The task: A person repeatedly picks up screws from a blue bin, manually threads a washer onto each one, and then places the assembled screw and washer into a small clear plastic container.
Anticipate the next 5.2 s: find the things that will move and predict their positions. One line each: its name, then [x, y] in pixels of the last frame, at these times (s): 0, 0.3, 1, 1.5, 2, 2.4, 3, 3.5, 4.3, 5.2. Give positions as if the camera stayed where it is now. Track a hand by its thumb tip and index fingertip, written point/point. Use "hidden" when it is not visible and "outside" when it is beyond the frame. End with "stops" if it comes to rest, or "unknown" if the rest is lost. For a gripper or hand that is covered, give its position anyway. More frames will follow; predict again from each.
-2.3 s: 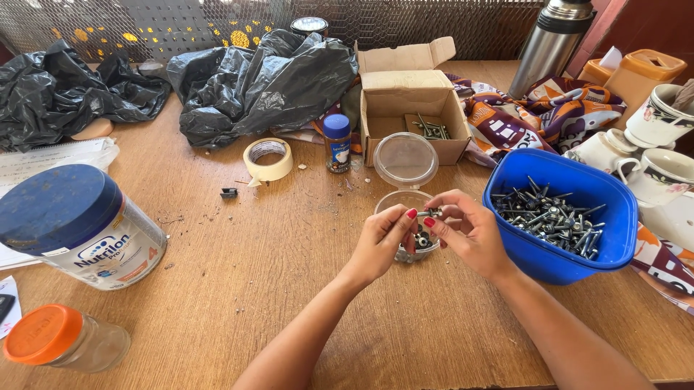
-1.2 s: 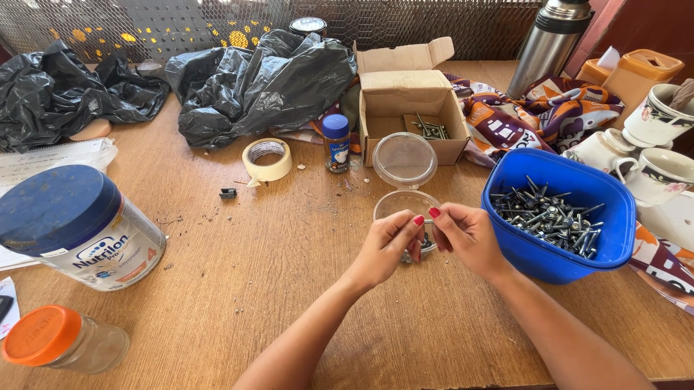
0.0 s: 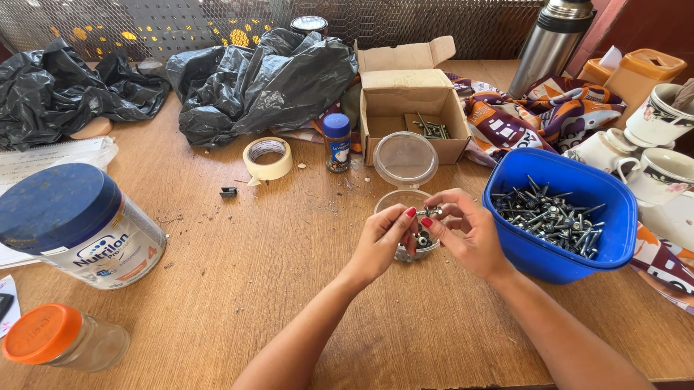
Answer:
small black rubber washer: [426, 211] [426, 212] [426, 214] [426, 215] [425, 216] [423, 217] [422, 218] [417, 220] [416, 218] [412, 211]
left hand: [413, 211]/[422, 231] [419, 216]/[427, 237] [416, 214]/[423, 235] [415, 213]/[423, 235] [422, 217]/[427, 240] [420, 217]/[426, 241] [428, 227]/[421, 209] [426, 229]/[425, 211] [424, 224]/[426, 210] [416, 218]/[418, 202]
right hand: [425, 221]/[426, 205] [428, 213]/[424, 222] [430, 217]/[427, 211] [425, 222]/[426, 208] [432, 208]/[427, 231] [429, 214]/[427, 232] [434, 205]/[433, 233] [432, 206]/[430, 234] [432, 203]/[431, 233] [428, 211]/[423, 206]

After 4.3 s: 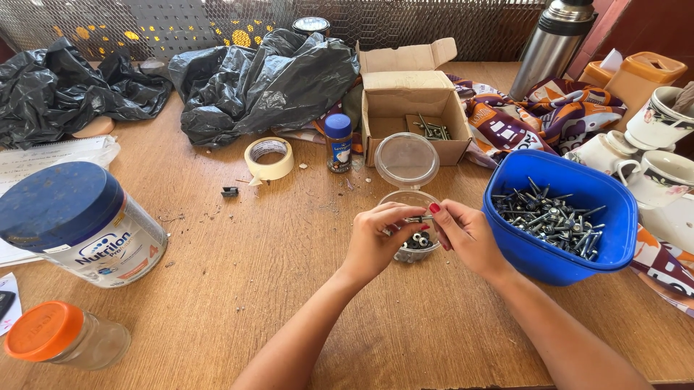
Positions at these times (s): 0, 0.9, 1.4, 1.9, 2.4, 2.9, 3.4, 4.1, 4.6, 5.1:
left hand: [425, 226]/[428, 211] [418, 219]/[419, 203] [422, 223]/[425, 209] [421, 224]/[426, 211] [419, 222]/[420, 205] [421, 222]/[425, 210] [420, 223]/[423, 211] [421, 225]/[425, 213] [417, 218]/[414, 203] [416, 217]/[417, 202]
right hand: [433, 204]/[432, 234] [429, 212]/[425, 207] [432, 203]/[433, 235] [435, 197]/[434, 240] [428, 216]/[429, 206] [433, 203]/[431, 235] [430, 202]/[428, 239] [435, 197]/[440, 241] [431, 212]/[431, 204] [428, 205]/[421, 218]

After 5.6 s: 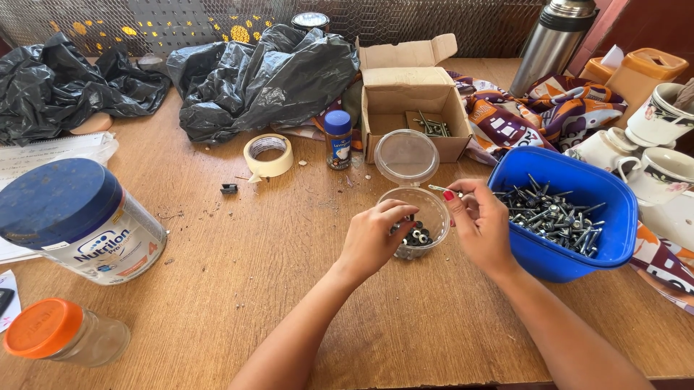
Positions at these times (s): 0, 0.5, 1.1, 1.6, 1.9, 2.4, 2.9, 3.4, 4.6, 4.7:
silver hex-head screw: [445, 191] [465, 170] hidden hidden hidden hidden hidden hidden hidden hidden
silver hex-head screw: hidden hidden hidden hidden hidden [421, 203] [417, 206] [418, 213] [425, 220] [423, 218]
left hand: [410, 224]/[416, 211] [416, 228]/[419, 218] [416, 228]/[417, 217] [417, 230]/[412, 222] [416, 229]/[414, 221] [415, 212]/[418, 207] [412, 203]/[415, 202] [401, 201]/[402, 231] [417, 213]/[413, 240] [414, 210]/[411, 237]
right hand: [450, 194]/[449, 191] [473, 173]/[470, 169] [471, 108]/[481, 96] [526, 176]/[536, 180] [519, 177]/[523, 176] [422, 208]/[423, 200] [420, 211]/[417, 203] [421, 219]/[419, 207] [431, 209]/[436, 248] [430, 211]/[424, 226]

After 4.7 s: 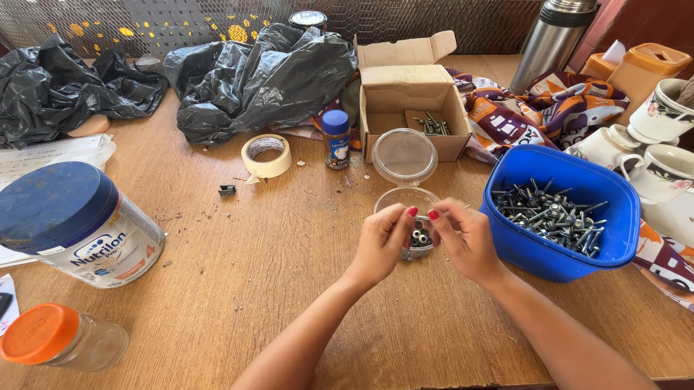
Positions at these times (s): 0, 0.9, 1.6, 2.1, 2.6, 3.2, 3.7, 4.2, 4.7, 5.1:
left hand: [413, 210]/[410, 237] [414, 211]/[409, 238] [418, 216]/[412, 242] [407, 207]/[406, 238] [418, 214]/[414, 242] [417, 215]/[414, 243] [412, 211]/[409, 239] [417, 214]/[413, 241] [422, 221]/[414, 242] [409, 210]/[408, 237]
right hand: [429, 211]/[423, 226] [428, 212]/[420, 223] [432, 211]/[436, 249] [423, 221]/[427, 210] [433, 211]/[429, 237] [429, 212]/[431, 243] [422, 223]/[429, 213] [425, 220]/[423, 219] [434, 214]/[441, 261] [423, 223]/[426, 213]

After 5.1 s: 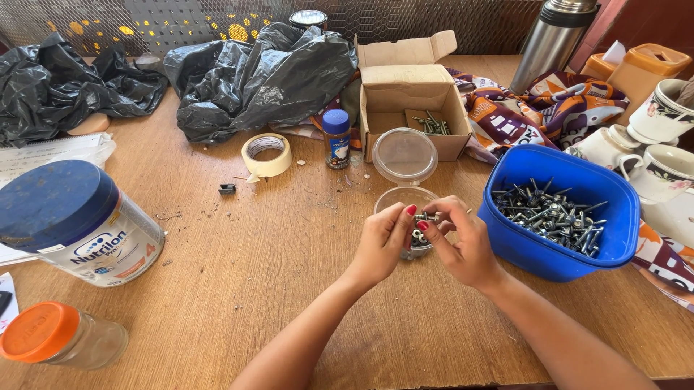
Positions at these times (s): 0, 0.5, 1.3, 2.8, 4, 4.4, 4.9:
left hand: [411, 209]/[409, 236] [422, 222]/[417, 229] [427, 226]/[429, 212] [428, 224]/[426, 210] [425, 223]/[427, 211] [421, 218]/[419, 204] [421, 220]/[423, 206]
right hand: [424, 223]/[427, 212] [440, 204]/[436, 239] [436, 201]/[433, 236] [434, 203]/[430, 228] [434, 199]/[437, 237] [428, 213]/[424, 205] [435, 201]/[431, 230]

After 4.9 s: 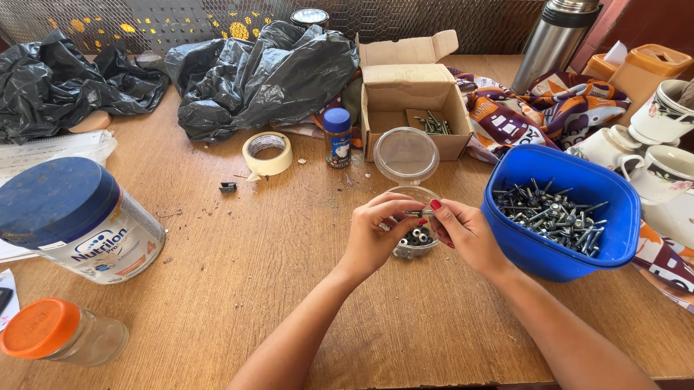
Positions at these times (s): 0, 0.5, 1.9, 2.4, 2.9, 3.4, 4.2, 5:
right hand: [436, 200]/[431, 229] [427, 209]/[422, 200] [427, 211]/[424, 207] [435, 197]/[434, 229] [429, 210]/[430, 201] [429, 197]/[426, 227] [436, 201]/[427, 221] [433, 204]/[425, 207]

